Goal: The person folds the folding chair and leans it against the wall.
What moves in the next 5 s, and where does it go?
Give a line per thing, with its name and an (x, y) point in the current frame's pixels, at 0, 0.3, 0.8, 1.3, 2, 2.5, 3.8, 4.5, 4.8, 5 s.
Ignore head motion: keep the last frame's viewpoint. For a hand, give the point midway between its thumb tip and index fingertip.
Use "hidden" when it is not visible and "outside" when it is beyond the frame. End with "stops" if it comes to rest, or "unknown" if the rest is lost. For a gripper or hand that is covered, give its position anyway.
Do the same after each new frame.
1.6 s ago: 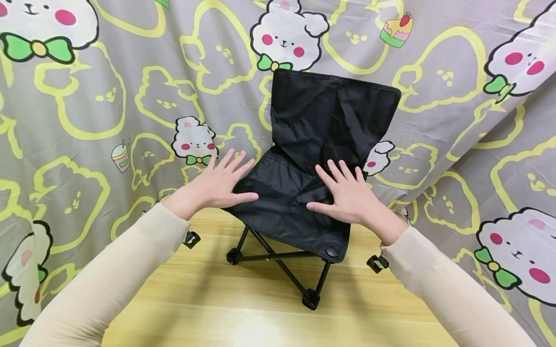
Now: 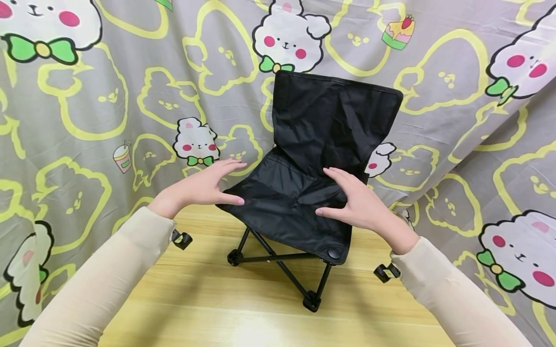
left hand: (244, 182) (241, 185) (236, 193) (236, 199) (235, 205) stops
right hand: (323, 191) (323, 193) (322, 202) (322, 214) (321, 229) (322, 239) (327, 260) (328, 256) stops

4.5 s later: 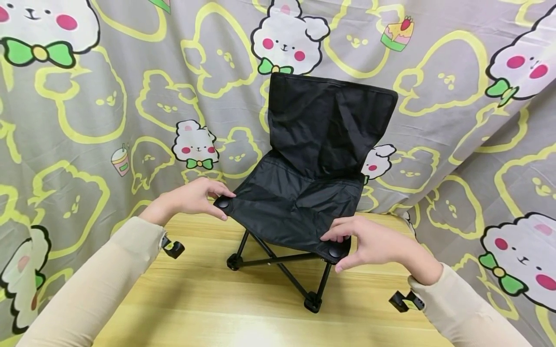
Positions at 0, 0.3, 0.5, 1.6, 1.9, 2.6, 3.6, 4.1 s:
black folding camping chair: (303, 185) (303, 184) (303, 184) (297, 182) (295, 181) stops
left hand: (231, 209) (232, 209) (232, 208) (230, 214) (230, 216) (232, 222) stops
right hand: (328, 259) (329, 256) (329, 256) (335, 248) (338, 243) (343, 237) stops

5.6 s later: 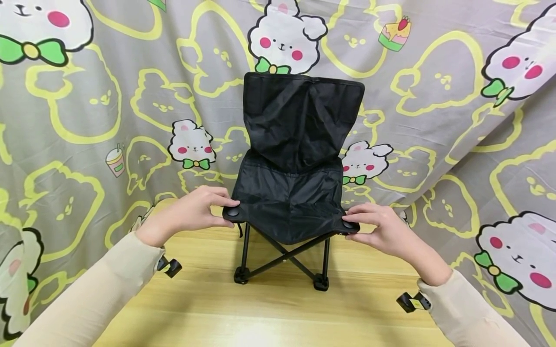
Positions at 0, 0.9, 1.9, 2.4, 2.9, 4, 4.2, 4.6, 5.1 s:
left hand: (235, 218) (244, 211) (254, 208) (258, 205) (260, 204) (266, 200) (267, 200) (270, 199) (273, 197)
right hand: (348, 231) (344, 221) (341, 216) (338, 212) (334, 209) (326, 203) (325, 203) (320, 202) (320, 201)

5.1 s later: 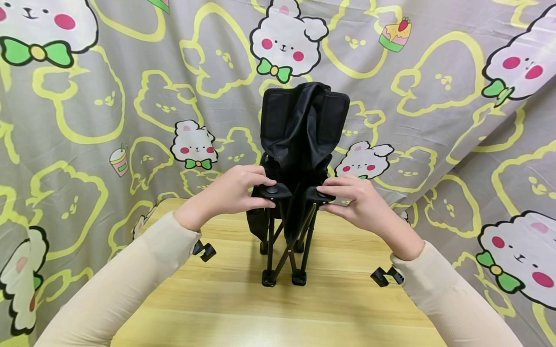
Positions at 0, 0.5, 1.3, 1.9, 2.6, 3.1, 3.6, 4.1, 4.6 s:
left hand: (275, 197) (278, 196) (280, 197) (279, 195) (285, 194) (286, 194) (284, 193) (281, 193) (273, 191)
right hand: (321, 200) (316, 199) (315, 200) (315, 197) (311, 197) (310, 197) (309, 197) (311, 198) (322, 197)

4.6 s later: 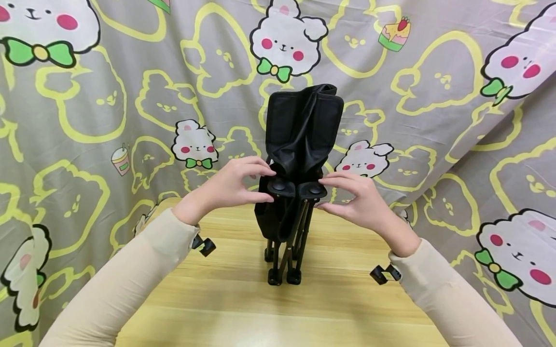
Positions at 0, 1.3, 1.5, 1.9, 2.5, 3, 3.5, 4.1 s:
left hand: (273, 189) (255, 208) (256, 213) (254, 218) (256, 229) (258, 242) (259, 253) (258, 267)
right hand: (321, 196) (329, 209) (329, 212) (327, 219) (323, 231) (320, 240) (316, 250) (313, 263)

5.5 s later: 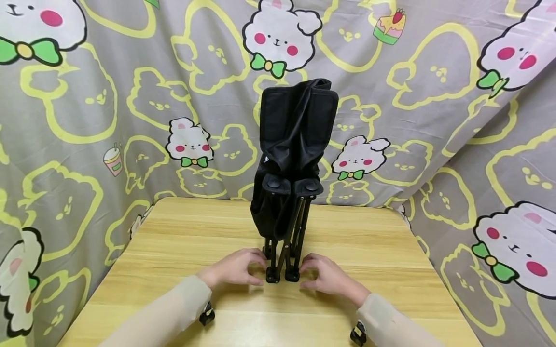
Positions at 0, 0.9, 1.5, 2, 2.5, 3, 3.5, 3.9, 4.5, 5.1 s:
black folding camping chair: (292, 177) (292, 177) (293, 178) (292, 178) (293, 177) (294, 173) (295, 171) (296, 167) stops
left hand: (265, 280) (270, 284) (270, 284) (270, 283) (270, 282) (273, 276) (273, 270) (274, 266) (275, 259) (275, 256)
right hand: (301, 283) (296, 283) (296, 283) (296, 283) (295, 281) (297, 273) (297, 270) (297, 265) (297, 259) (298, 257)

